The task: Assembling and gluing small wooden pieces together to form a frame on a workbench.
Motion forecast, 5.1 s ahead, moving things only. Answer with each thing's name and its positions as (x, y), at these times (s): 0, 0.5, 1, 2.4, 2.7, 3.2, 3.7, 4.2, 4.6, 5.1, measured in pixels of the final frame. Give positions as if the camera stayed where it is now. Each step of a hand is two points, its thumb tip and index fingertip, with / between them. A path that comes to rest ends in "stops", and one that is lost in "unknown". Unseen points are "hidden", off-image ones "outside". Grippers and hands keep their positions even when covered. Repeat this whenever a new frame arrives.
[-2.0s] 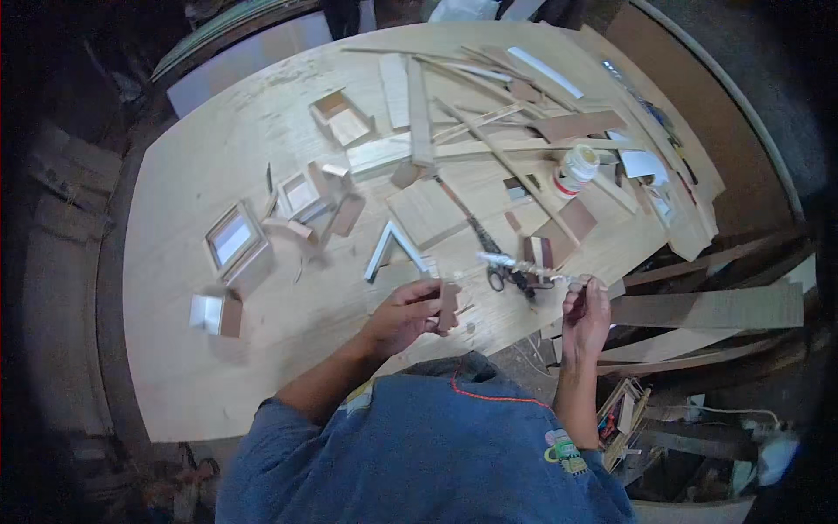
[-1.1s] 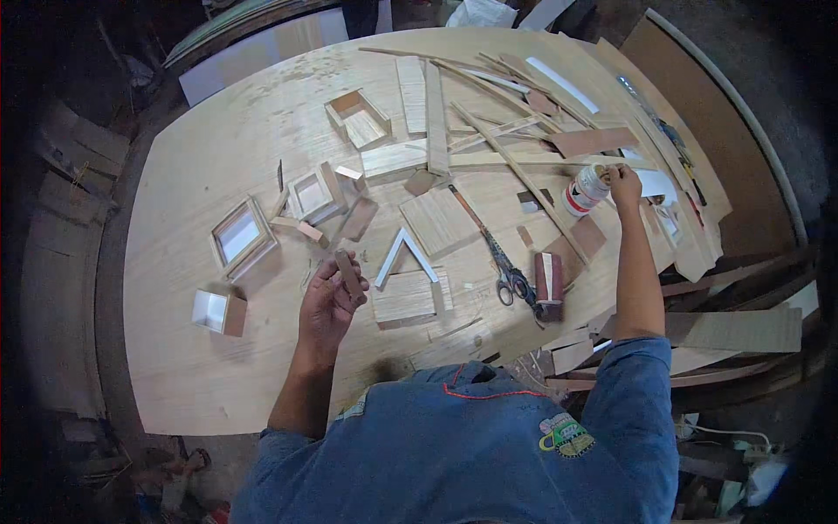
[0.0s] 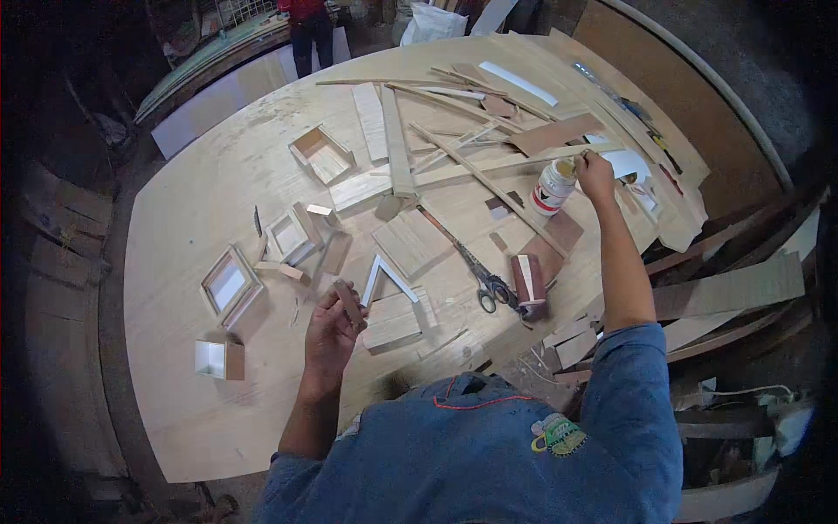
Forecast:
glue-coated applicator stick: (572, 166) (573, 165) (584, 159) (530, 257) (529, 260) (530, 267) (524, 262) (524, 264) (518, 285) (518, 292)
small brown wooden strip: (348, 303) (355, 304) (362, 304) (452, 295) (451, 297) (447, 292) (448, 295) (444, 296) (433, 278) (433, 280)
left hand: (336, 304)/(348, 284) (342, 306)/(355, 285) (350, 305)/(362, 286) (436, 291)/(457, 276) (437, 294)/(458, 278) (430, 289)/(448, 272) (433, 293)/(453, 278) (428, 294)/(448, 276) (414, 281)/(435, 264) (416, 282)/(436, 265)
right hand: (576, 157)/(582, 158) (578, 154)/(582, 157) (606, 142)/(608, 146) (606, 242)/(593, 243) (604, 245)/(591, 246) (603, 252)/(590, 253) (597, 254)/(584, 252) (598, 260)/(588, 257) (593, 275)/(580, 272) (590, 284)/(577, 278)

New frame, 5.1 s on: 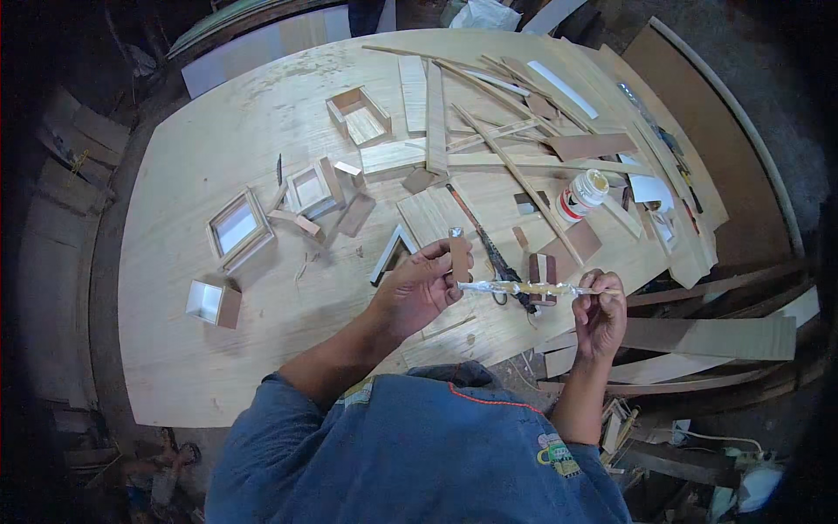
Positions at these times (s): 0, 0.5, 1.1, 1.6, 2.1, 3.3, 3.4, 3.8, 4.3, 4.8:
glue-coated applicator stick: (538, 288) (537, 291) (556, 271) (575, 260) (580, 261) stops
small brown wooden strip: (460, 259) (458, 260) (427, 254) (376, 289) (369, 300) stops
left hand: (443, 257)/(464, 245) (442, 259)/(464, 245) (412, 256)/(429, 241) (375, 292)/(369, 288) (369, 304)/(360, 301) (366, 297)/(364, 293) (363, 298)/(363, 285) (362, 301)/(364, 282) (367, 302)/(366, 285) (372, 293)/(362, 288)
right hand: (609, 295)/(596, 287) (605, 298)/(596, 291) (617, 293)/(611, 287) (632, 294)/(626, 282) (634, 295)/(629, 283) stops

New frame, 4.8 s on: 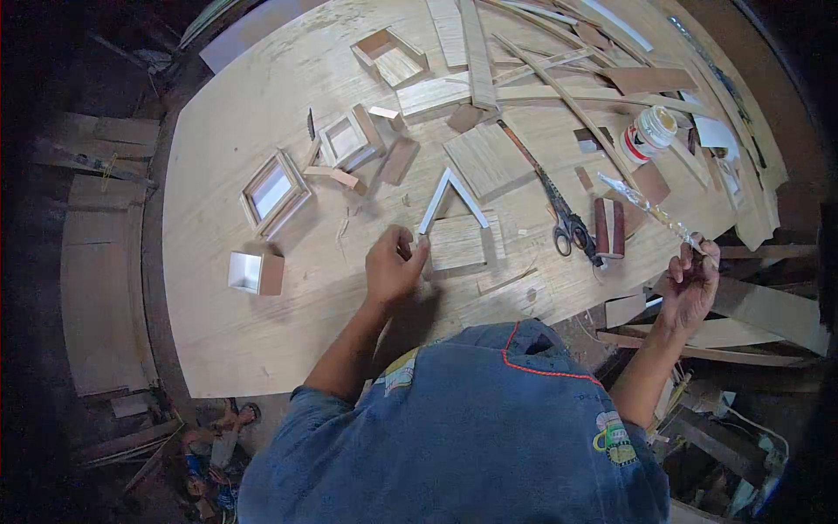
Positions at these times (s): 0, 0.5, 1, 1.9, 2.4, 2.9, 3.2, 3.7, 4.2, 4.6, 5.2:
glue-coated applicator stick: (655, 211) (654, 212) (644, 210) (696, 129) (672, 119) (670, 123) (666, 127) (674, 128) (706, 151) (627, 213) (615, 225)
small brown wooden strip: (488, 244) (488, 244) (488, 244) (488, 244) (488, 244) (488, 244) (488, 244) (486, 239) (486, 213) (503, 192) (511, 197)
left hand: (423, 245)/(411, 239) (425, 246)/(413, 255) (429, 245)/(416, 251) (449, 257)/(451, 239) (376, 235)/(376, 219) (421, 249)/(423, 232) (474, 278)/(487, 257) (475, 274)/(492, 255) (488, 231)/(493, 210) (480, 189)/(490, 170) (484, 190)/(499, 175)
right hand: (708, 261)/(703, 245) (708, 262)/(702, 246) (701, 254)/(695, 240) (717, 133)/(718, 135) (676, 115)/(678, 115) (679, 113)/(681, 117) (678, 115)/(680, 118) (690, 120)/(690, 124) (755, 184)/(748, 177) (705, 224)/(693, 221) (685, 236)/(675, 233)

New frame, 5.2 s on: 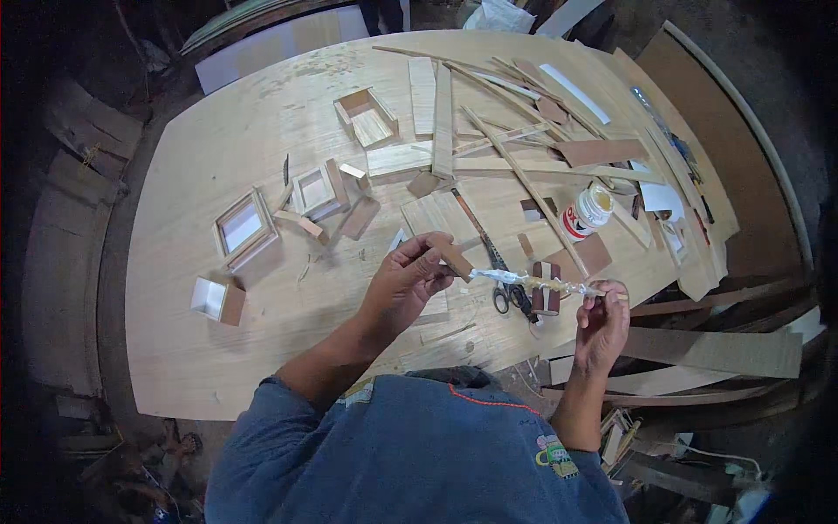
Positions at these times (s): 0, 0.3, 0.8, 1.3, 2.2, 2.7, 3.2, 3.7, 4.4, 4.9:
glue-coated applicator stick: (547, 284) (544, 291) (542, 284) (539, 284) (625, 193) (611, 195) (614, 198) (649, 211) (557, 269) (552, 272)
small brown wooden strip: (453, 258) (452, 262) (458, 281) (458, 293) (425, 288) (417, 280) (418, 279) (443, 275) (474, 286) (470, 287)
left hand: (430, 251)/(445, 238) (433, 251)/(452, 242) (445, 265)/(471, 255) (449, 274)/(470, 281) (418, 275)/(439, 246) (407, 268)/(425, 240) (407, 267)/(425, 241) (431, 261)/(444, 236) (455, 269)/(475, 246) (453, 271)/(476, 248)
right hand: (613, 290)/(604, 289) (614, 299)/(605, 294) (609, 303)/(605, 298) (605, 300)/(605, 301) (643, 199)/(641, 195) (614, 196)/(614, 195) (622, 193)/(623, 197) (696, 246)/(696, 241) (634, 284)/(630, 276) (632, 294)/(631, 288)

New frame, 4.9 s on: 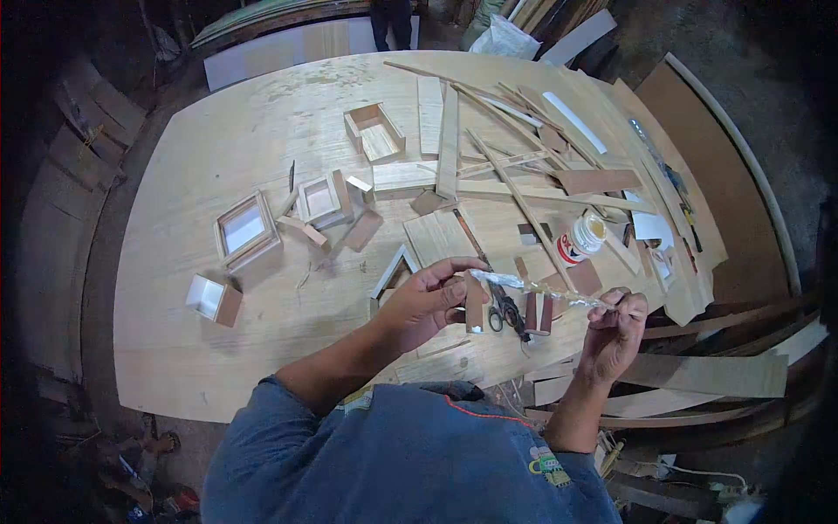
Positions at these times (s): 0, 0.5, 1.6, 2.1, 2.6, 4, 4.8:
glue-coated applicator stick: (550, 292) (557, 302) (627, 251) (616, 225) (611, 212) stops
small brown wooden strip: (474, 303) (471, 297) (443, 293) (422, 279) (434, 262) (457, 310) (455, 313)
left hand: (459, 286)/(480, 266) (457, 280)/(476, 261) (426, 274)/(437, 255) (405, 275)/(415, 264) (416, 266)/(425, 256) (288, 335)/(284, 314) (275, 358)/(265, 337)
right hand: (624, 314)/(622, 309) (629, 314)/(623, 310) (668, 282)/(667, 282) (632, 218)/(633, 214) (514, 267)/(519, 256) (452, 305)/(465, 305) (454, 317)/(465, 314)

